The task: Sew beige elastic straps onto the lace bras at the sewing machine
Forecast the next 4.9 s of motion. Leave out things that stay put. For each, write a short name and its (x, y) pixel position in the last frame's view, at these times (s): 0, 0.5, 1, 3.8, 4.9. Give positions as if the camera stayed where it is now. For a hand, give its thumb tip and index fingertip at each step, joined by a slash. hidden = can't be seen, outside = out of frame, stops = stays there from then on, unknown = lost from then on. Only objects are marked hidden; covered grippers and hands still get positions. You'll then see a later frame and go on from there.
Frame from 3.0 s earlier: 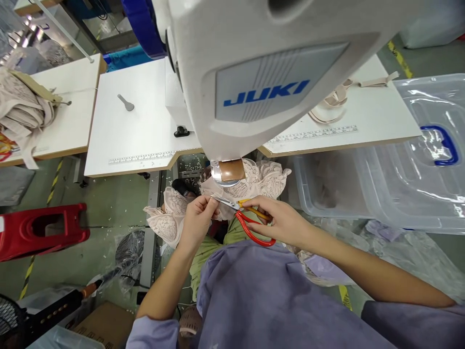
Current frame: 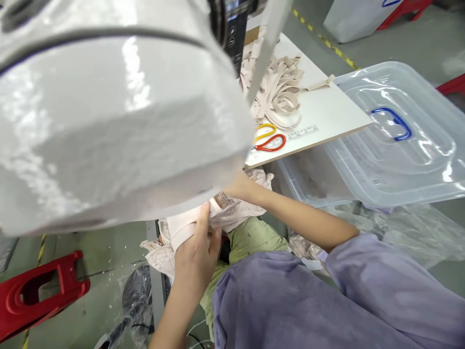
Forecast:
beige lace bra: (224, 210) (223, 210) (228, 207) (222, 241) hidden
left hand: (214, 228)/(202, 202) (213, 230)/(203, 203) (218, 225)/(210, 199) (217, 265)/(216, 267) unknown
right hand: (203, 173)/(202, 173) (214, 170)/(210, 168) (216, 174)/(214, 172) (235, 298)/(254, 284) (269, 169)/(252, 168)

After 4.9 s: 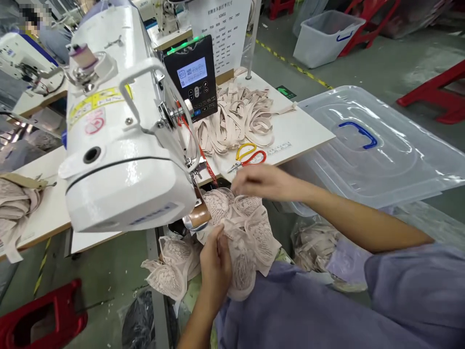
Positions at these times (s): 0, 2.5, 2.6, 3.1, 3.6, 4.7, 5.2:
beige lace bra: hidden (219, 245) (219, 245) (220, 244) (223, 234) (223, 237) (218, 236)
right hand: (238, 187)/(228, 187) (191, 193)/(191, 192) (191, 193)/(191, 192) (192, 193)/(193, 193) (193, 193)/(190, 191) (195, 192)/(193, 190) (192, 190)/(188, 189)

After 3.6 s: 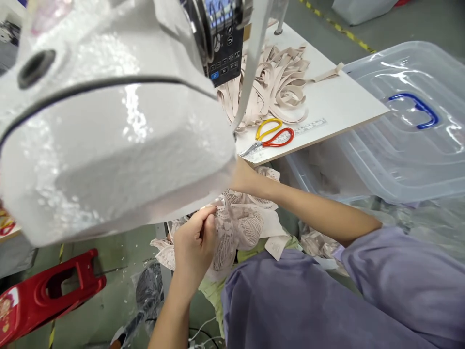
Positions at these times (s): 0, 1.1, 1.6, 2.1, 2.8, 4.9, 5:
beige elastic strap: hidden hidden hidden hidden (208, 187) hidden (249, 229)
left hand: (208, 217)/(215, 207) (207, 220)/(207, 207) (202, 213)/(204, 201) (201, 215)/(204, 203) (201, 212)/(204, 202) (195, 232)/(199, 227) (211, 235)/(216, 229)

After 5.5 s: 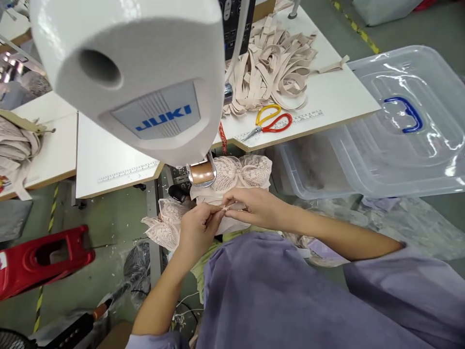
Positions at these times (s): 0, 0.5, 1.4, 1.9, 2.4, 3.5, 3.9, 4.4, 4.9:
beige lace bra: (235, 184) (233, 200) (233, 189) (227, 187) (230, 182) (234, 177) (232, 199) (228, 195) (228, 186)
beige elastic strap: (227, 206) (226, 195) (233, 196) (213, 209) (212, 206) (227, 198) (216, 177) (207, 168) (209, 166)
left hand: (221, 211)/(221, 215) (209, 217)/(216, 213) (207, 218)/(210, 223) (207, 210)/(210, 211) (204, 207)/(209, 203) (215, 205)/(217, 208) (204, 190)/(205, 191) (190, 189)/(200, 176) (188, 187)/(200, 178)
right hand: (227, 213)/(224, 207) (233, 196)/(232, 199) (219, 223)/(219, 230) (213, 217)/(215, 226) (215, 207)/(210, 210) (224, 205)/(219, 207) (212, 182)/(214, 187) (206, 171)/(202, 170) (216, 179)/(213, 160)

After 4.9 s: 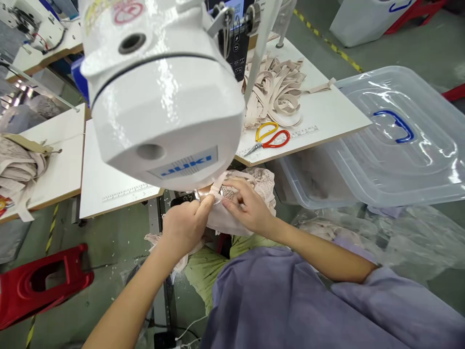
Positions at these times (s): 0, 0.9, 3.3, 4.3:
beige lace bra: (237, 207) (238, 201) (253, 202) (237, 220)
right hand: (224, 200)/(221, 181) (220, 178)/(212, 178) (215, 231)/(215, 228) (235, 200)/(225, 199)

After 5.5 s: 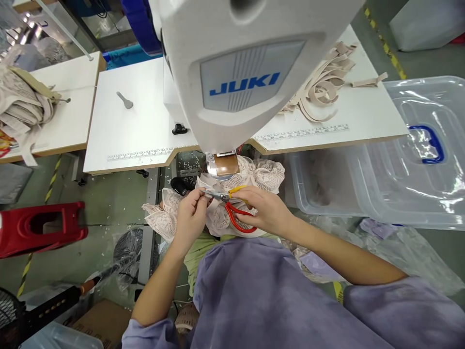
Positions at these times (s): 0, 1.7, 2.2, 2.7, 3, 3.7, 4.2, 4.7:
red and yellow scissors: (234, 205) hidden hidden (283, 132) stops
beige lace bra: (238, 189) hidden hidden (230, 207) (267, 197) (255, 175) stops

